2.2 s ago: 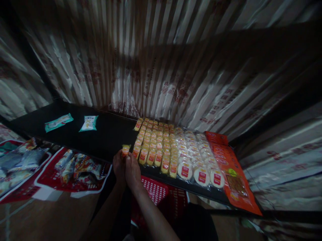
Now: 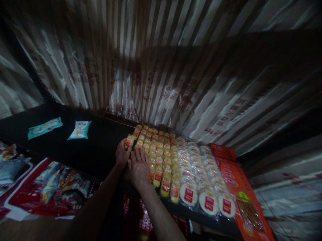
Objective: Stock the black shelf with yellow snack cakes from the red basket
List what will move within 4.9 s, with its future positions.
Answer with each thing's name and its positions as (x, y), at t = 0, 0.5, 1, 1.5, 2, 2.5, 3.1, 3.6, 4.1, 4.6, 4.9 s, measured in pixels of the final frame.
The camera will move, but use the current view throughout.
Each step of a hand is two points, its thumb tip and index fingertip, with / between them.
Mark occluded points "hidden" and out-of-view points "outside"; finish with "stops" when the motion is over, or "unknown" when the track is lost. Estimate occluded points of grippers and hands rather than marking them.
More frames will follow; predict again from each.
yellow wrapped snack cake: (129, 142) (132, 140) (134, 137) (135, 137) (135, 135) (134, 138) stops
left hand: (130, 146)/(127, 139) (132, 144)/(130, 137) (134, 141)/(133, 135) (133, 140)/(133, 136) (134, 138)/(134, 133) (129, 136)/(130, 133) (129, 156)/(131, 149) (134, 160)/(133, 151) (137, 171)/(131, 156) (137, 178)/(130, 162) (139, 182)/(134, 166)
right hand: (130, 160)/(132, 151) (132, 156)/(134, 148) (138, 145)/(139, 138) (138, 145)/(139, 138) (138, 144)/(139, 138) (139, 145)/(140, 138) (150, 170)/(153, 159) (159, 184)/(169, 175) (161, 190)/(170, 179) (164, 201)/(174, 189) (162, 204)/(172, 192)

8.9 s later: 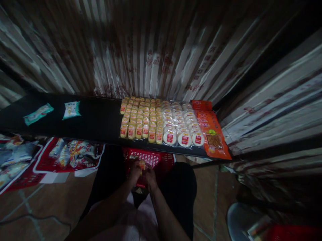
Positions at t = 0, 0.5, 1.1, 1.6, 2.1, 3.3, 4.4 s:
yellow wrapped snack cake: (142, 165) (143, 165) (140, 163) (139, 167) (139, 170) (140, 165) (128, 149)
right hand: (142, 169)/(144, 164) (145, 168)/(146, 163) (145, 168)/(145, 164) (143, 169)/(143, 165) (144, 169)/(143, 166) (139, 168)/(140, 164) (129, 157)/(131, 150)

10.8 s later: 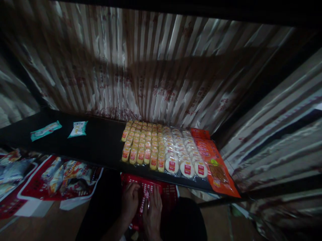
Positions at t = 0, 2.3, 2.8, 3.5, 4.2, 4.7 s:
yellow wrapped snack cake: hidden hidden hidden (138, 195) (136, 199) (136, 202)

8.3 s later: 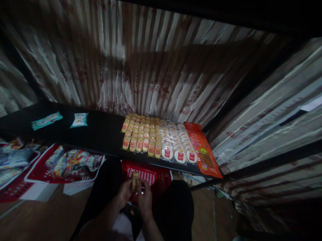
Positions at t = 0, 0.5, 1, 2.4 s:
yellow wrapped snack cake: (135, 181) (135, 181) (136, 180) (136, 174)

